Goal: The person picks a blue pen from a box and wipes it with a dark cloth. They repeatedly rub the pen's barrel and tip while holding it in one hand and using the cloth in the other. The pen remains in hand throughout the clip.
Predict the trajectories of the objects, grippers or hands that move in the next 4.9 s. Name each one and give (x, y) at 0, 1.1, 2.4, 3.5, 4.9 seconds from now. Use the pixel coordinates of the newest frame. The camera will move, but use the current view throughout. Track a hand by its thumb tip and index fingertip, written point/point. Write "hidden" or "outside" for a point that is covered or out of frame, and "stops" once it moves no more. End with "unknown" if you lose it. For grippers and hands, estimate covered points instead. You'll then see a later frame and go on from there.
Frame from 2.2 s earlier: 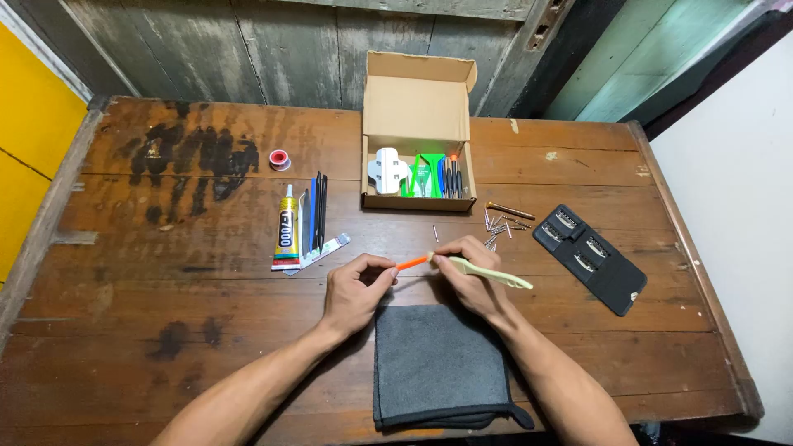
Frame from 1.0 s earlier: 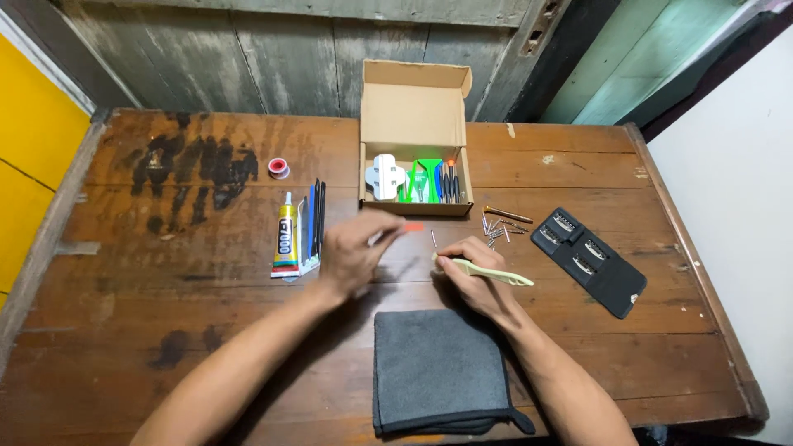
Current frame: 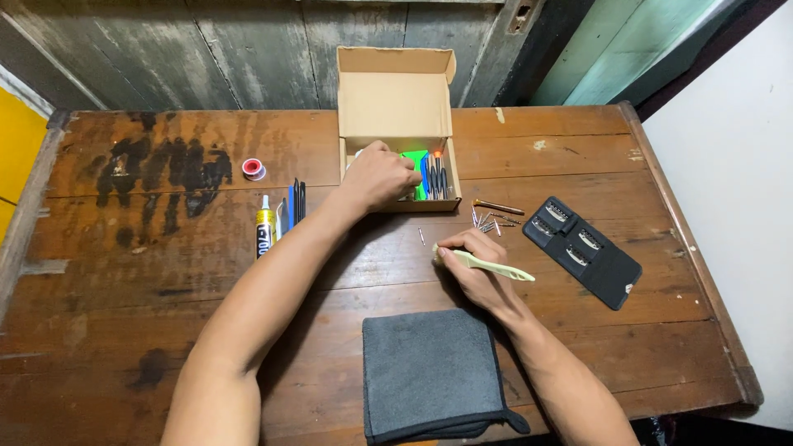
blue pen-shaped spudger: (291, 206) (291, 206) (291, 206) (291, 206) (315, 203)
pale yellow-green brush: (486, 265) (486, 266) (455, 292) (449, 290) (465, 282)
left hand: (412, 184)/(409, 183) (394, 173)/(397, 172) (277, 213)/(274, 210) (280, 218)/(274, 214) (310, 221)/(310, 220)
right hand: (442, 249)/(440, 245) (441, 250)/(438, 245) (409, 283)/(407, 278) (401, 282)/(399, 280) (416, 271)/(412, 266)

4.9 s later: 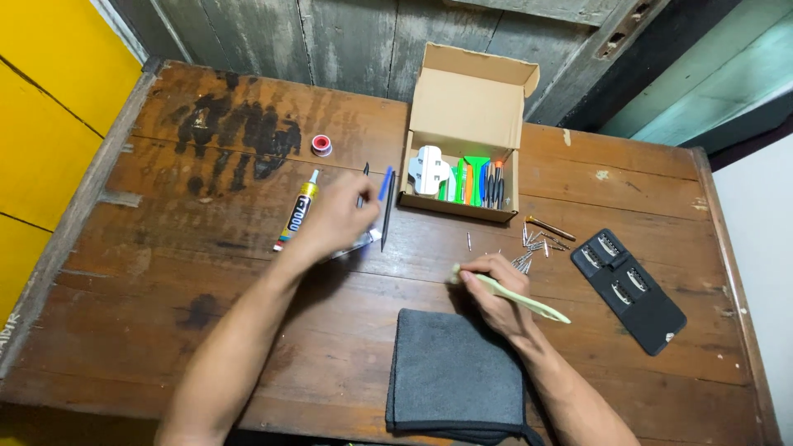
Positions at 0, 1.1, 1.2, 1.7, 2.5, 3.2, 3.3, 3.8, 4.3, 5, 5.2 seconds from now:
blue pen-shaped spudger: (383, 190) (421, 265) (422, 264) (429, 267) stops
pale yellow-green brush: (512, 295) (496, 283) (496, 284) (482, 294) (492, 283) (487, 287) (489, 279) (503, 284) (483, 283) (489, 295) (502, 279)
black spudger stick: (365, 173) (360, 202) stops
left hand: (375, 205)/(374, 205) (415, 272)/(416, 269) (416, 272)/(417, 270) (418, 275)/(418, 271) stops
right hand: (464, 274)/(461, 268) (449, 260)/(454, 254) (451, 259)/(457, 256) (437, 274)/(437, 268) (447, 262)/(451, 262) (441, 269)/(445, 269) (449, 258)/(451, 261) (456, 260)/(458, 260) (442, 263)/(446, 264) (441, 269)/(444, 269) (458, 255)/(461, 255)

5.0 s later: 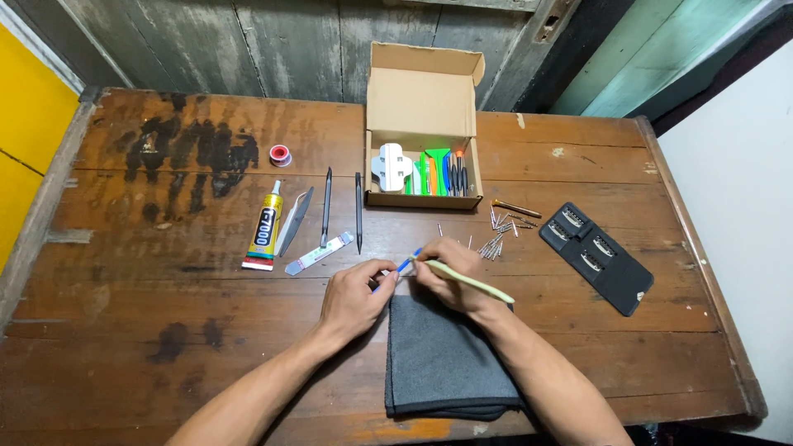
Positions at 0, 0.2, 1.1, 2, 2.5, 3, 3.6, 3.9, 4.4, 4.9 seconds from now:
blue pen-shaped spudger: (401, 266) (402, 266) (401, 269) (390, 252) (431, 263) (405, 262) (394, 259) (378, 248) (387, 247) (401, 273)
pale yellow-green brush: (463, 279) (474, 262) (573, 232) (566, 235) stops
dark grey cloth: (449, 357) (449, 357) (449, 357) (437, 346) (431, 338) (445, 314) (436, 320) (436, 316) (456, 293) (451, 284)
left hand: (395, 274)/(397, 270) (394, 275)/(395, 269) (401, 277)/(402, 270) (386, 264)/(393, 252) (402, 285)/(411, 276) (395, 272)/(402, 262) (388, 276)/(390, 262) (374, 261)/(375, 250) (374, 260)/(382, 254) (395, 276)/(403, 269)
right hand: (415, 261)/(418, 261) (430, 245)/(433, 245) (585, 228)/(574, 214) (422, 302)/(422, 285) (414, 280)/(425, 258) (450, 251)/(452, 239) (406, 302)/(420, 275) (393, 353)/(397, 286) (456, 276)/(450, 248) (431, 280)/(414, 257)

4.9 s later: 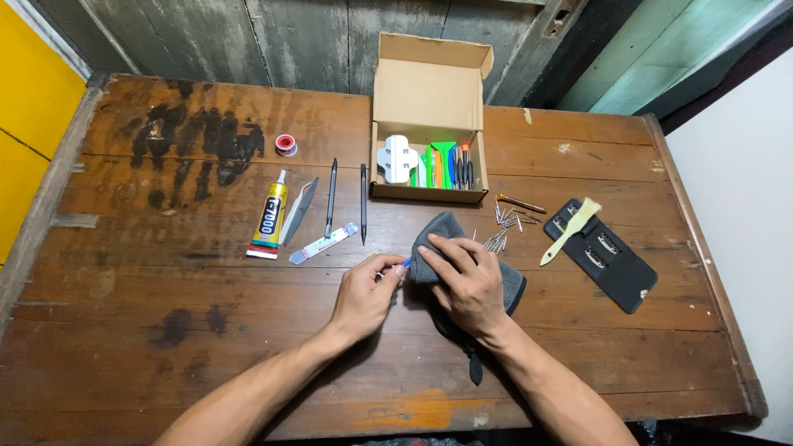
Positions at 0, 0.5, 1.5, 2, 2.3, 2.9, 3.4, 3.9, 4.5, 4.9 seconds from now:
blue pen-shaped spudger: (406, 264) (377, 220) (372, 248) (391, 246) (429, 259) (453, 270) (448, 277) (434, 285) (397, 221) (430, 238)
dark grey cloth: (456, 275) (439, 295) (418, 298) (417, 285) (435, 306) (453, 309) (448, 312) (447, 312) (471, 276) (442, 286)
left hand: (399, 267)/(408, 260) (361, 241)/(368, 233) (383, 289)/(374, 258) (391, 281)/(389, 251) (418, 296)/(421, 260) (446, 303)/(449, 279) (448, 329)/(443, 273) (434, 346)/(417, 290) (387, 245)/(400, 245) (403, 274)/(409, 282)
right hand: (436, 271)/(420, 247) (418, 312)/(408, 270) (437, 319)/(436, 279) (403, 338)/(400, 309) (456, 292)/(456, 279) (462, 286)/(465, 256) (473, 285)/(480, 255) (451, 294)/(472, 266) (491, 260)/(473, 224) (414, 265)/(437, 242)

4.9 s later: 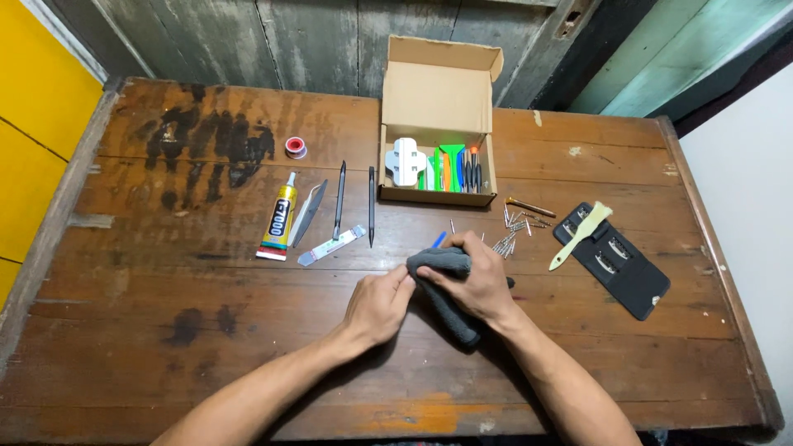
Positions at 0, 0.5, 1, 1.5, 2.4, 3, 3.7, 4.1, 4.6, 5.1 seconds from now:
blue pen-shaped spudger: (437, 243) (422, 273) (423, 272) (430, 276) (447, 248) (413, 261) (415, 255) (416, 252) (415, 259) (416, 262)
dark grey cloth: (449, 291) (457, 288) (460, 281) (465, 291) (452, 293) (451, 268) (455, 261) (455, 264) (450, 272) (452, 276)
left hand: (410, 279)/(415, 286) (414, 279)/(423, 293) (419, 278)/(428, 283) (421, 285)/(432, 279) (414, 275)/(420, 282) (397, 275)/(411, 274) (398, 273)/(409, 274) (396, 270)/(411, 271) (399, 274)/(404, 286) (402, 275)/(410, 281)
right hand: (421, 270)/(445, 246) (429, 270)/(453, 246) (433, 264)/(458, 242) (445, 268)/(467, 249) (432, 267)/(452, 249) (436, 236)/(459, 224) (442, 229)/(464, 221) (444, 236)/(464, 222) (435, 244)/(452, 229) (436, 249)/(454, 237)

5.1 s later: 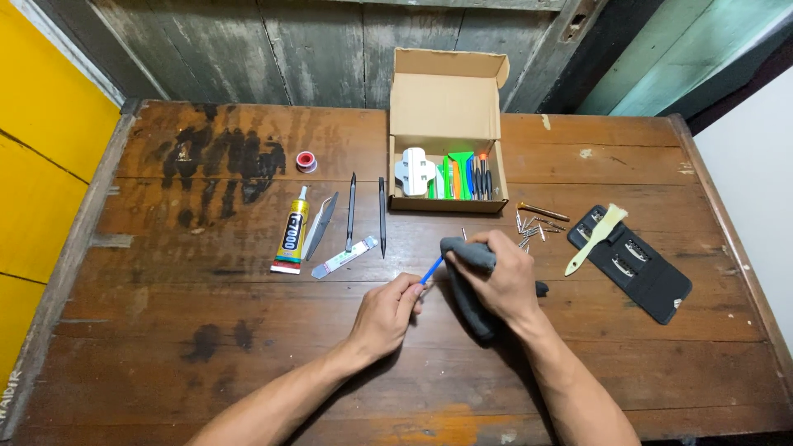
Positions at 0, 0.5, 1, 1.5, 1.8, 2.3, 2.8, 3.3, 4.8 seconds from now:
blue pen-shaped spudger: (431, 271) (385, 255) (371, 244) (380, 252) (399, 268) (425, 264) (446, 260) (449, 260) (428, 267)
dark grey cloth: (468, 285) (478, 295) (477, 296) (461, 303) (464, 300) (484, 293) (458, 298) (454, 297) (466, 298)
left hand: (417, 285)/(425, 291) (390, 270)/(386, 247) (372, 249)/(384, 245) (388, 254)/(386, 248) (404, 269)/(406, 261) (396, 273)/(403, 274) (413, 286)/(422, 288) (413, 286)/(422, 290) (411, 279)/(421, 272)
right hand: (451, 258)/(468, 245) (456, 273)/(469, 256) (454, 274)/(467, 255) (443, 275)/(459, 262) (448, 268)/(465, 256) (466, 258)/(485, 246) (439, 278)/(453, 267) (440, 285)/(450, 268) (449, 260)/(469, 249)

